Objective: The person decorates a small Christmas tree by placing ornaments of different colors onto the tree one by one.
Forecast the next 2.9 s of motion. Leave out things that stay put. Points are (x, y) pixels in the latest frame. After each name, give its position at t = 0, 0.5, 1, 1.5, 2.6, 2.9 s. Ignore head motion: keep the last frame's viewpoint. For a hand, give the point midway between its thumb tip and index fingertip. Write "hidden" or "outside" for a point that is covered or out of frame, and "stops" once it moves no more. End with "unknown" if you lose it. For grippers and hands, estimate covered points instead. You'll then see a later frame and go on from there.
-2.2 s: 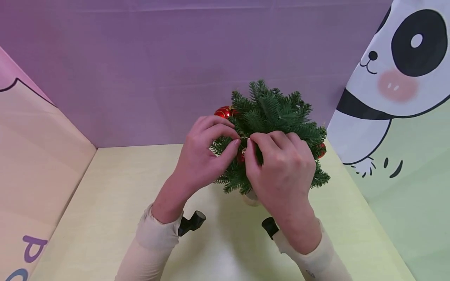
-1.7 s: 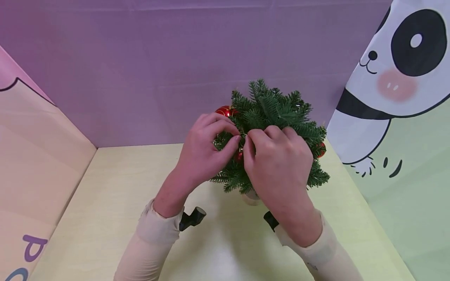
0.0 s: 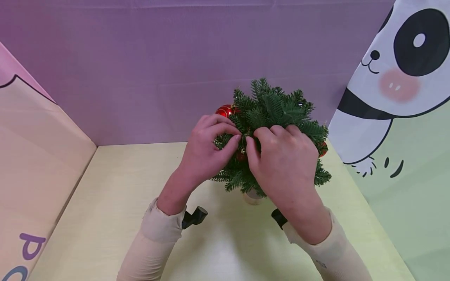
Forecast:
left hand: (232, 138) (222, 135) (197, 141) (184, 153) (172, 172) (172, 173)
right hand: (248, 138) (255, 141) (293, 138) (319, 122) (290, 134) (285, 140)

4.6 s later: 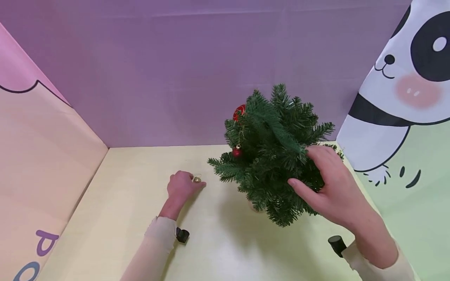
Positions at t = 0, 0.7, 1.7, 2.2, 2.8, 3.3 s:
small gold glitter ornament: (196, 180) (194, 179) (193, 190) (189, 193) (191, 196) (196, 195)
left hand: (194, 184) (193, 180) (192, 189) (188, 192) (191, 195) (196, 194)
right hand: (287, 166) (287, 166) (286, 166) (276, 175) (325, 145) (309, 145)

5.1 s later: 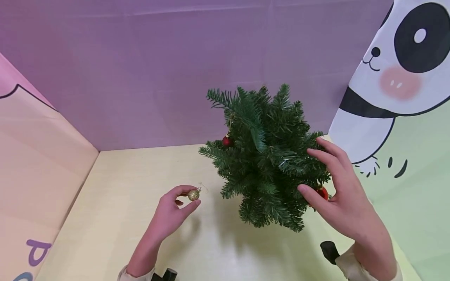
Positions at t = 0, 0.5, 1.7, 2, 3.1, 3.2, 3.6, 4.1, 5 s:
small gold glitter ornament: (193, 195) (191, 192) (193, 194) (196, 196) (203, 196) (202, 195) (205, 196) (204, 203) (217, 200)
left hand: (193, 194) (192, 191) (194, 194) (196, 195) (204, 196) (204, 195) (206, 195) (206, 201) (218, 199)
right hand: (295, 169) (291, 173) (295, 180) (295, 181) (297, 188) (297, 189) (274, 202) (263, 207) (244, 206)

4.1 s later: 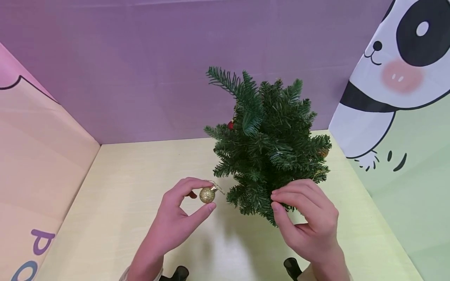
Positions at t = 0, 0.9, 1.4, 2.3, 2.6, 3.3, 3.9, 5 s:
small gold glitter ornament: (207, 195) (220, 192) (225, 195) (226, 194) (227, 195) (239, 206) (241, 204) (242, 203)
left hand: (209, 193) (221, 191) (227, 193) (226, 193) (227, 193) (235, 191) (236, 191) (234, 186)
right hand: (266, 199) (248, 198) (239, 191) (245, 190) (240, 189) (235, 188) (237, 187) (241, 186)

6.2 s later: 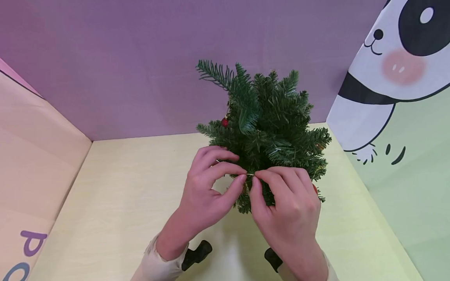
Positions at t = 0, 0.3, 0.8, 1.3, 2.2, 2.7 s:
left hand: (238, 174) (239, 173) (242, 173) (238, 174) (230, 184) (218, 192)
right hand: (251, 174) (253, 175) (257, 175) (252, 174) (247, 180) (255, 190)

